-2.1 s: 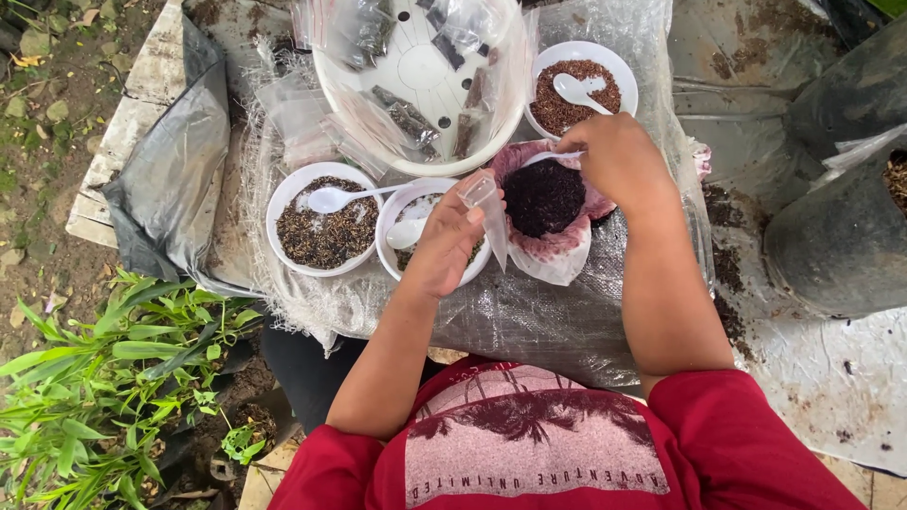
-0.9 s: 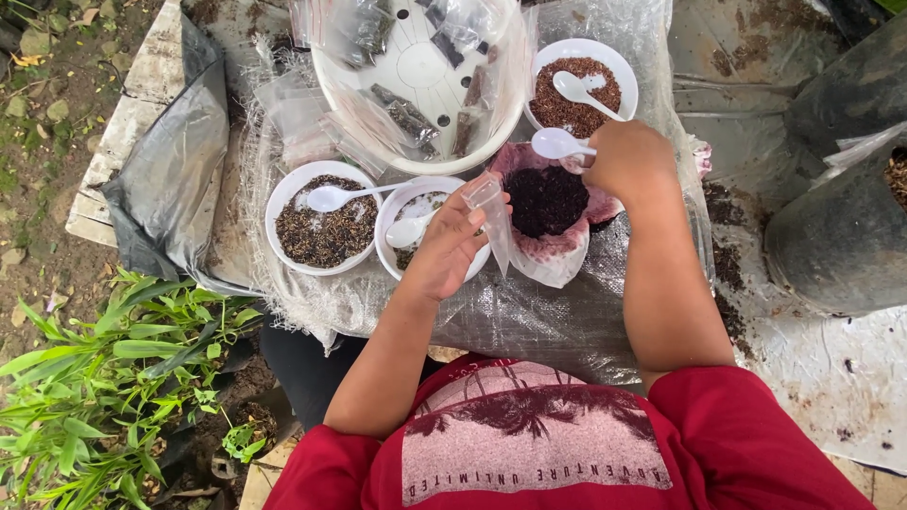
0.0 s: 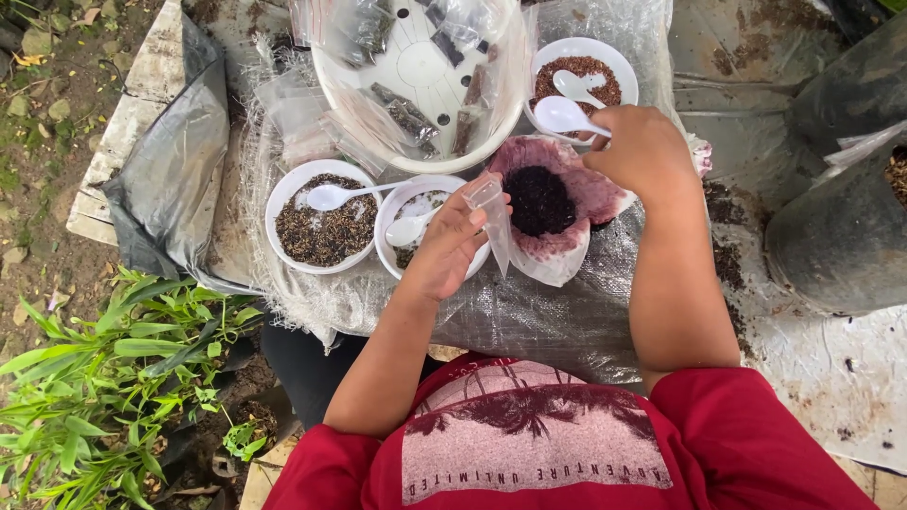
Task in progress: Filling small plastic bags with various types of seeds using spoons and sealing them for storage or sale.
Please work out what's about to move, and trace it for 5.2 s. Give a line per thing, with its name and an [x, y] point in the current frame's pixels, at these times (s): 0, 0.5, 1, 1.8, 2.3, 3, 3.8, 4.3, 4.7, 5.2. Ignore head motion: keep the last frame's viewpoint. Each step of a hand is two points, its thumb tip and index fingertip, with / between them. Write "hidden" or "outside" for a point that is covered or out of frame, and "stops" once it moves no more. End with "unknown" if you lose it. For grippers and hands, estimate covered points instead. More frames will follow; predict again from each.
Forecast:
white plastic spoon: [582, 123] [568, 153] [577, 156] [556, 189] [572, 168] [583, 127] [557, 168] [567, 160] [548, 147] [533, 163]
small zip bag for black seeds: [490, 218] [492, 225] [496, 224] [489, 199] [509, 195] [471, 189] [454, 185] [469, 204] [492, 209] [493, 215]
left hand: [480, 214]/[489, 179] [481, 218]/[495, 183] [483, 220]/[497, 185] [517, 222]/[482, 162] [530, 215]/[504, 162] [441, 174]/[496, 141] [407, 188]/[457, 125] [418, 170]/[505, 169] [470, 201]/[521, 194] [467, 199]/[529, 210]
right hand: [591, 160]/[591, 149] [584, 170]/[572, 163] [602, 159]/[586, 151] [575, 193]/[560, 189] [595, 171]/[578, 167] [610, 128]/[585, 114] [582, 165]/[563, 160] [599, 161]/[579, 156] [588, 145]/[554, 134] [571, 158]/[542, 148]

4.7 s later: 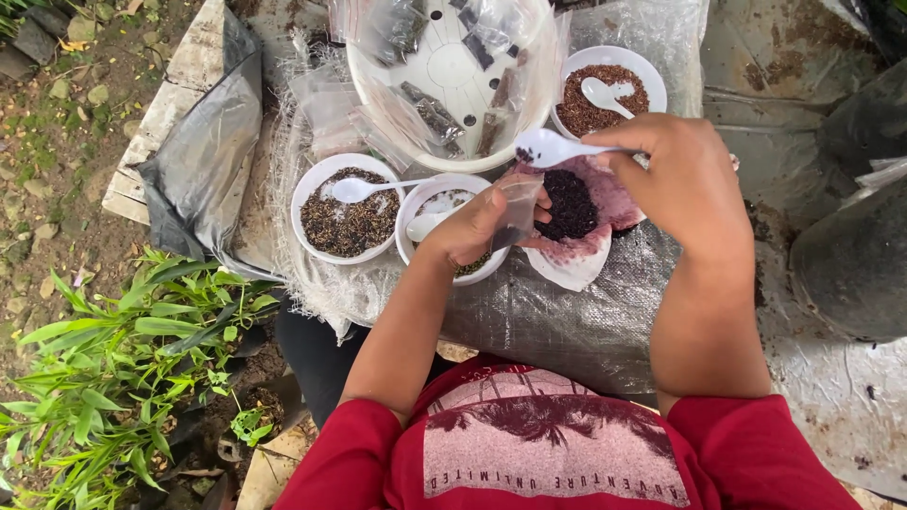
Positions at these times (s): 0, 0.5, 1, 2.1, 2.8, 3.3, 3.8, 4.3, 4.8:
white plastic spoon: [578, 149] [562, 164] [594, 179] [606, 188] stops
small zip bag for black seeds: [516, 208] [517, 215] [495, 200] [488, 129] [479, 169] [471, 163] [464, 152] [471, 160] [470, 174]
left hand: [496, 198]/[545, 196] [493, 196]/[552, 212] [502, 186]/[529, 179] [461, 166]/[449, 137] [463, 188]/[455, 153] [462, 188]/[451, 163] [441, 175]/[449, 166] [459, 185]/[456, 159] [468, 190]/[459, 168]
right hand: [617, 150]/[585, 136] [600, 161]/[572, 150] [622, 177]/[601, 168] [476, 181]/[477, 150] [474, 190]/[472, 165] [474, 200]/[474, 175] [477, 181]/[476, 170] [488, 173]/[487, 162] [474, 189]/[477, 177]

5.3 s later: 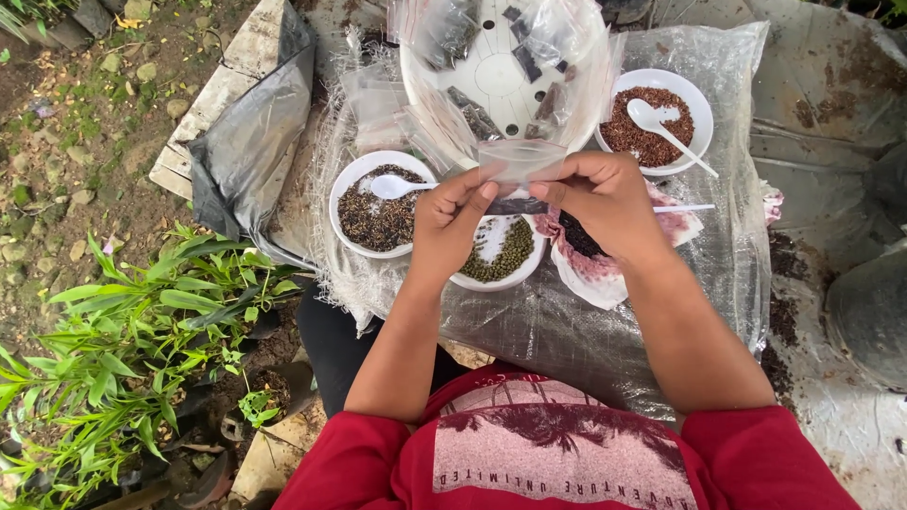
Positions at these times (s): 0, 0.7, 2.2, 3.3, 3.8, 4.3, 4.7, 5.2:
small zip bag for black seeds: [519, 178] [539, 183] [533, 176] outside hidden hidden hidden hidden
left hand: [492, 186]/[501, 168] [502, 203]/[496, 168] [510, 169]/[515, 201] [516, 180]/[531, 164] [515, 181]/[528, 168] [528, 186]/[530, 172] [484, 172]/[495, 155] [347, 142]/[344, 115]
right hand: [531, 188]/[533, 178] [545, 185]/[547, 180] [542, 179]/[539, 149] outside [531, 76]/[515, 65] [522, 88]/[531, 80] [431, 85]/[430, 86] [400, 134]/[389, 122]

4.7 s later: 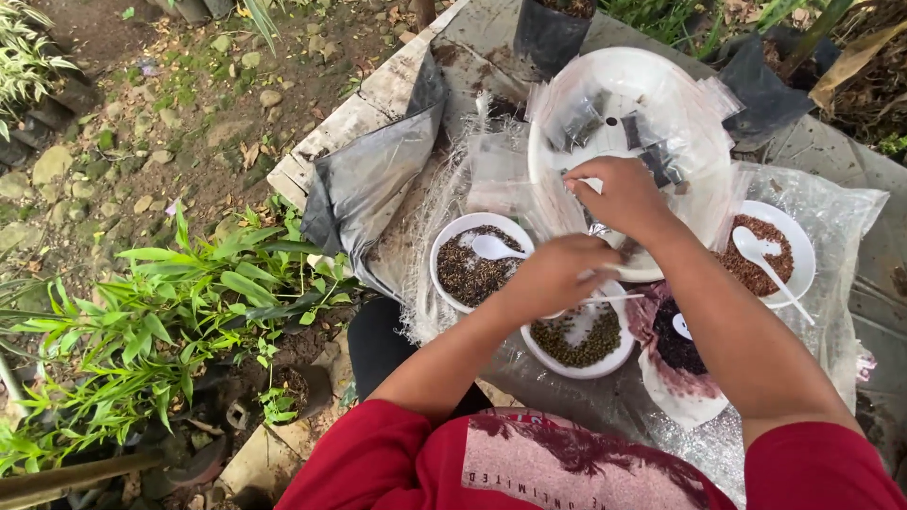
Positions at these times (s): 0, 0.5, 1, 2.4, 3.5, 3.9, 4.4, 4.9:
small zip bag for brown seeds: hidden hidden [476, 164] [490, 187] [506, 239] [540, 241] [594, 284] [669, 323]
left hand: [611, 277]/[629, 266] [462, 198]/[465, 173] [463, 171]/[469, 152] [487, 187]/[489, 164] [509, 235]/[508, 178] [536, 250]/[525, 207] [589, 283]/[617, 243] [679, 364]/[701, 286]
right hand: [572, 180]/[567, 178] [512, 202]/[504, 189] [497, 178]/[495, 176] [491, 166]/[484, 164] [523, 229]/[517, 219] [553, 239]/[552, 225] [609, 287]/[611, 286] [693, 322]/[693, 335]

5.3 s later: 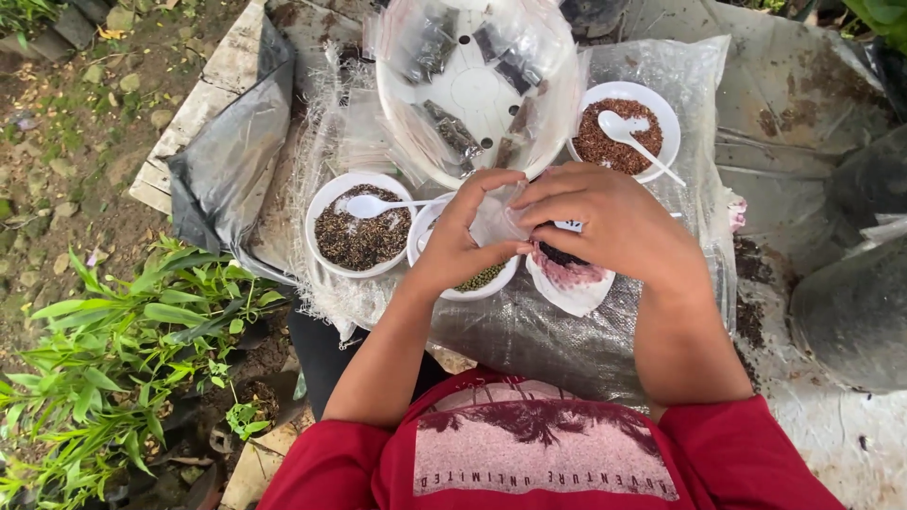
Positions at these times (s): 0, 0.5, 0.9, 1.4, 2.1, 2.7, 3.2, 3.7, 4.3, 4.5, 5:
white plastic spoon: [635, 144] [635, 144] [633, 139] [654, 138] [645, 154] [636, 146] [636, 131] [614, 138] [652, 131] [653, 140] [638, 137]
small zip bag for brown seeds: [500, 220] [525, 226] [533, 203] [547, 204] [549, 204] [562, 194] [564, 156] [570, 139] [519, 139] [515, 145] [523, 148]
left hand: [532, 248]/[521, 176] [551, 248]/[543, 193] [554, 218]/[533, 172] [568, 222]/[548, 178] [572, 225]/[552, 178] [587, 212]/[564, 163] [585, 167]/[558, 121] [608, 149]/[561, 99] [483, 116]/[530, 91] [463, 118]/[535, 91] [489, 125]/[545, 99]
right hand: [531, 230]/[521, 232] [560, 254]/[529, 239] [643, 151]/[639, 138] [676, 158]/[668, 142] [657, 176]/[654, 161] [656, 162]/[646, 150] [672, 153]/[654, 135] [650, 157]/[629, 138] [674, 147]/[661, 133] [675, 158]/[662, 144] [658, 152]/[646, 139]

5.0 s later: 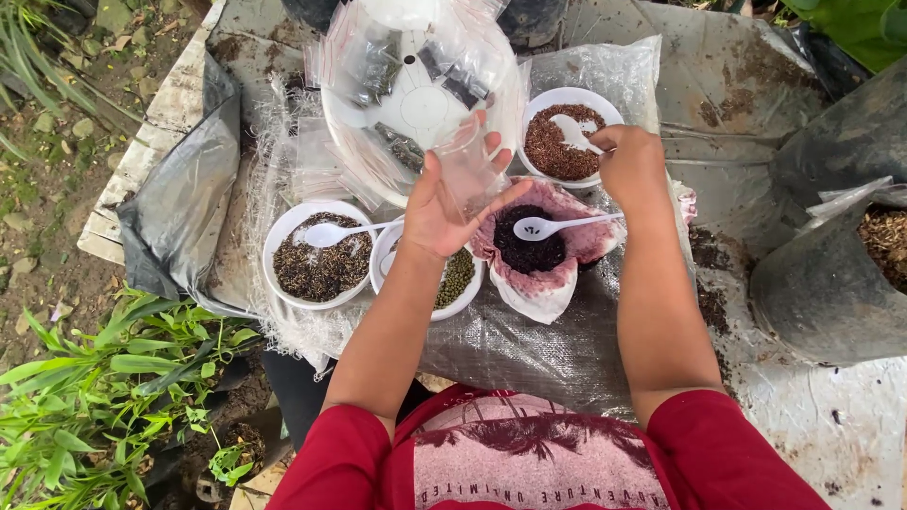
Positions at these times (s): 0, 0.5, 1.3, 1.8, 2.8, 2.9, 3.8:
white plastic spoon: [585, 142] [576, 126] [525, 148] [546, 129] [568, 142] stops
small zip bag for brown seeds: [466, 167] [487, 155] [482, 157] [484, 149] [492, 175] [489, 180] [495, 137]
left hand: [427, 149]/[482, 117] [524, 177]/[485, 123] [521, 165]/[468, 115] [518, 165]/[470, 116] [477, 180]/[498, 132] [466, 185]/[502, 134] [484, 177]/[474, 148]
right hand: [607, 154]/[593, 142] [617, 149]/[595, 131] [568, 167]/[544, 150] [588, 155]/[572, 136] [508, 169]/[496, 147] [505, 174]/[491, 153] [502, 176]/[502, 168]

